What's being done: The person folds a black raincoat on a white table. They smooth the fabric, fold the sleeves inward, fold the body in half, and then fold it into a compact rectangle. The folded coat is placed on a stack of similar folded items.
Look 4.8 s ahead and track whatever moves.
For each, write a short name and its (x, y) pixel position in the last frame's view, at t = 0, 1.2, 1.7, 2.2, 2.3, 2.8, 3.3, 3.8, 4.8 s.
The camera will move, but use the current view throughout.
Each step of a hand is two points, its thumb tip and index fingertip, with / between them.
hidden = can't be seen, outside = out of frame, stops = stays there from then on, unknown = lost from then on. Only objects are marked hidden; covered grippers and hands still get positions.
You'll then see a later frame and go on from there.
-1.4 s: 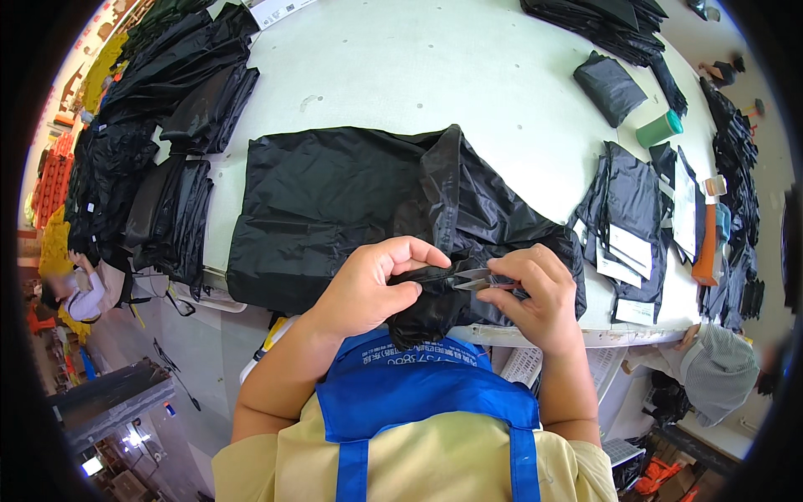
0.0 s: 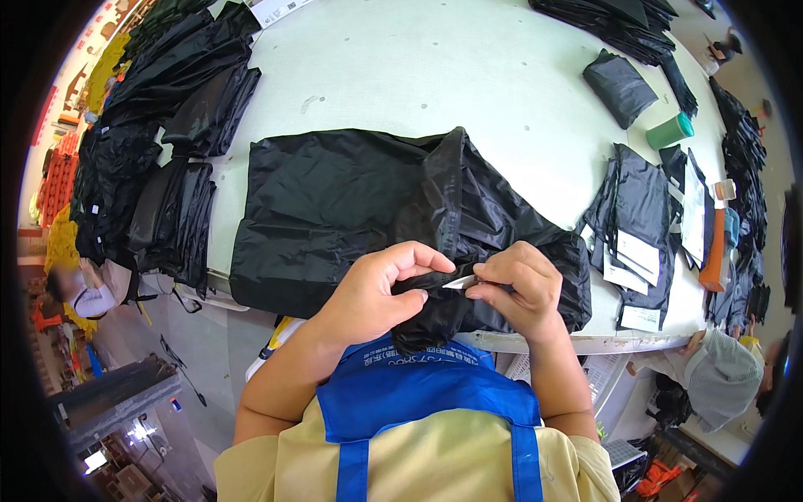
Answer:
black raincoat: (408, 232) (350, 235) (378, 231) (349, 214) (352, 216) (347, 216) (341, 210) (346, 212) (361, 213)
red-handled thread snips: (467, 282) (583, 212) stops
left hand: (423, 298)/(447, 268) (346, 240)/(343, 229) (257, 184)/(257, 181) (278, 204)/(272, 184) (278, 189)/(275, 180) (262, 157)/(268, 159) (272, 168)/(264, 137) (278, 133)/(282, 144) (301, 157)/(299, 137)
right hand: (466, 294)/(482, 274) (382, 276)/(395, 254) (493, 195)/(513, 181) (438, 146)/(448, 152) (446, 140)/(459, 148) (472, 133)/(480, 139) (477, 134)/(485, 141) (474, 133)/(482, 140) (466, 139)/(473, 145)

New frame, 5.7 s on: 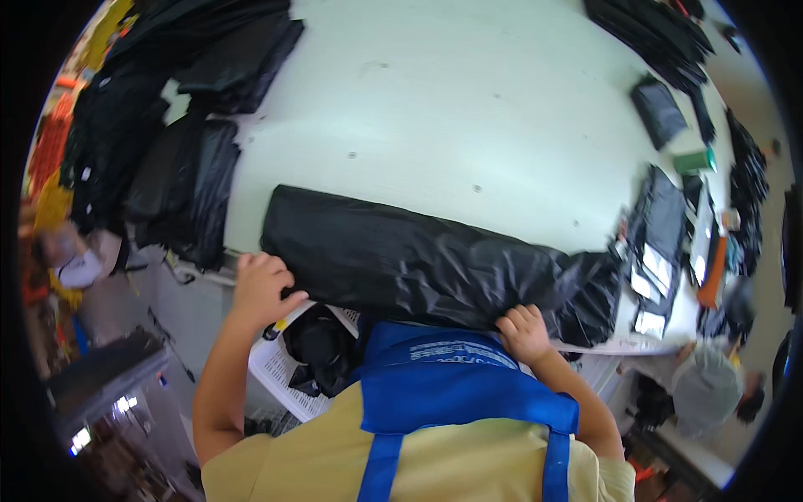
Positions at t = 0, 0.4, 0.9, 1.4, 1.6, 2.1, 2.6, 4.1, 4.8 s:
black raincoat: (433, 266) (465, 277) (464, 262) (449, 263) (442, 261) (520, 266) (540, 261) (585, 270) (585, 270)
folded black rain pants: (657, 110) (657, 110) (657, 110) (657, 110) (657, 110) (657, 110) (657, 110) (498, 157) (471, 249)
left hand: (298, 297)/(289, 281) (331, 267)/(323, 230) (351, 267)/(346, 229) (302, 250)/(289, 236) (302, 260)/(307, 222) (508, 290)/(509, 259) (481, 282)/(480, 241) (481, 111)/(474, 121) (487, 290)/(493, 258)
right hand: (502, 330)/(501, 326) (603, 269)/(594, 250) (469, 313)/(472, 266) (402, 247)/(423, 214) (399, 241)/(415, 214) (505, 241)/(514, 235) (498, 256)/(505, 251) (583, 140)/(566, 144) (544, 286)/(559, 268)

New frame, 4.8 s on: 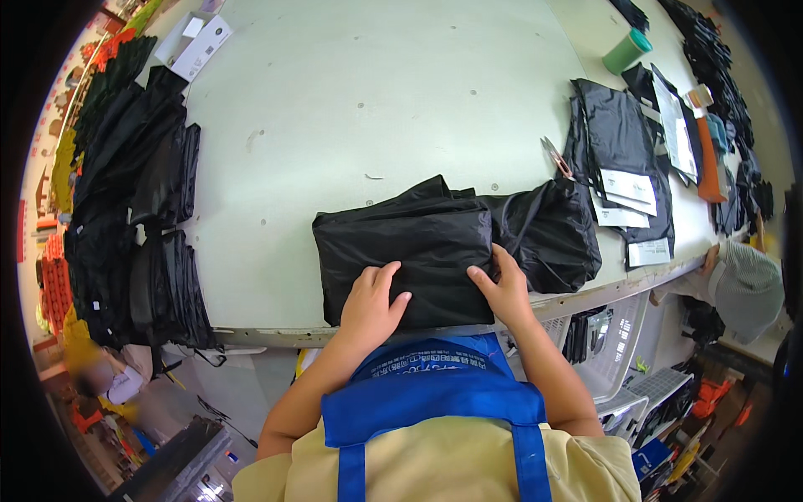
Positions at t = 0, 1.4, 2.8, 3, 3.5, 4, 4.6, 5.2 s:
folded black rain pants: (404, 257) (433, 246) (411, 257) (409, 259) (418, 246) (411, 262) (397, 265) (401, 267)
left hand: (406, 298)/(398, 266) (416, 287)/(406, 280) (418, 289)/(412, 269) (418, 290)/(412, 268) (432, 279)/(421, 261) (351, 277)/(341, 262) (339, 279)/(318, 253) (431, 304)/(466, 282)
right hand: (472, 271)/(488, 245) (466, 300)/(457, 283) (462, 287)/(461, 275) (467, 288)/(466, 279) (477, 270)/(496, 239) (477, 243)/(490, 232) (451, 239)/(484, 228) (579, 218)/(595, 207)

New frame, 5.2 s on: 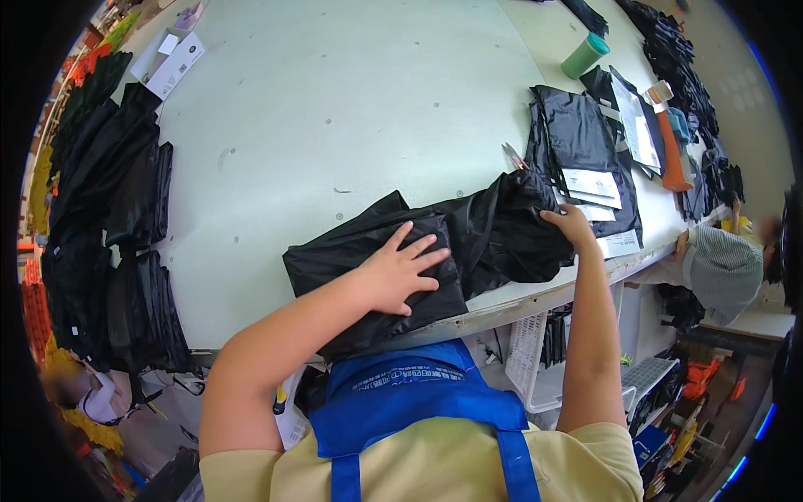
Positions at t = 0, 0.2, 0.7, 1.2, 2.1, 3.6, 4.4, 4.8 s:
black raincoat: (477, 245) (484, 240) (417, 249) (379, 277) (365, 278) (386, 264) (371, 297) (390, 287)
left hand: (405, 310)/(438, 287) (400, 309)/(442, 282) (440, 257)/(440, 214) (348, 321)/(356, 313) (347, 367)/(351, 350) (349, 269)/(346, 264) (387, 322)/(391, 309) (329, 325)/(335, 314)
right hand: (546, 217)/(561, 205) (547, 208)/(551, 192) (412, 328)/(406, 287) (414, 370)/(378, 363) (402, 354)/(385, 338) (429, 249)/(430, 246) (387, 356)/(383, 273) (411, 322)/(410, 268)

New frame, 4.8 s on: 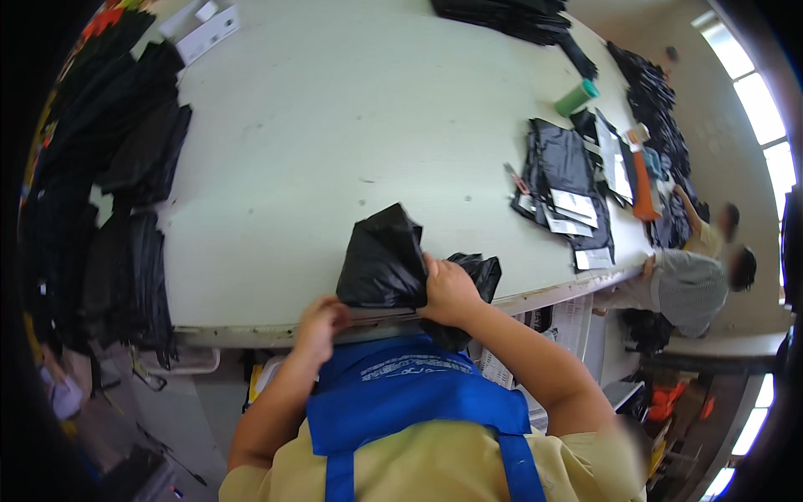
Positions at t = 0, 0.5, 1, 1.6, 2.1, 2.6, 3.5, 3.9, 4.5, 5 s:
black raincoat: (408, 270) (522, 300) (542, 297) (470, 255) (450, 288) (479, 295) (456, 261) (463, 255) (461, 260) (440, 278)
red-handled thread snips: (517, 179) (517, 179) (518, 154) (469, 134) stops
black packaging bag with clear printed front: hidden hidden (539, 190) (394, 219) (398, 208) (418, 207) (464, 166) (467, 153) (477, 167) (445, 197)
left hand: (337, 307)/(344, 297) (502, 216)/(489, 200) (514, 183)/(509, 181) (393, 293)/(392, 274) (380, 259)/(394, 240) (428, 293)/(451, 268) (423, 260)/(441, 236) (398, 253)/(395, 224) (407, 250)/(408, 214) (412, 298)/(413, 278)
right hand: (422, 307)/(426, 255) (516, 329)/(541, 297) (534, 320)/(552, 294) (470, 282)/(495, 238) (472, 315)/(449, 266) (466, 280)/(476, 244) (461, 225)/(469, 207) (476, 232)/(473, 222) (475, 238)/(473, 237) (451, 232)/(441, 222)

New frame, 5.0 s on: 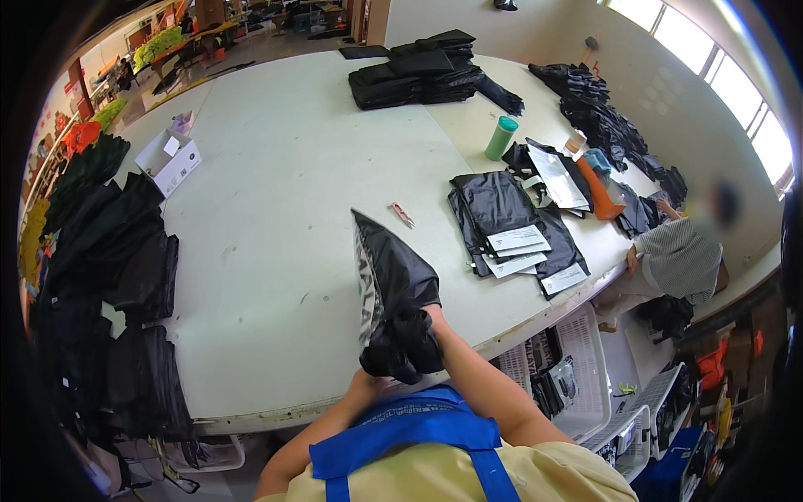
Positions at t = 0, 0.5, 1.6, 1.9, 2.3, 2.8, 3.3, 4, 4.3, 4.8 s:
black raincoat: (401, 345) (410, 355) (403, 375) (386, 367) (389, 376) (393, 387) (389, 380) (413, 375) (396, 388) (380, 405)
black packaging bag with clear printed front: (391, 276) (379, 291) (368, 310) (364, 302) (364, 293) (357, 323) (353, 321) (354, 324) (357, 328) (345, 339)
left hand: (389, 368)/(387, 352) (368, 341)/(390, 346) (358, 352)/(390, 353) (351, 347)/(337, 338) (392, 333)/(390, 330) (370, 381)/(343, 357) (381, 390)/(337, 358) (394, 388)/(401, 366) (366, 378)/(343, 364) (362, 402)/(348, 376)
right hand: (400, 304)/(392, 298) (385, 314)/(385, 292) (373, 328)/(372, 304) (352, 311)/(354, 284) unknown

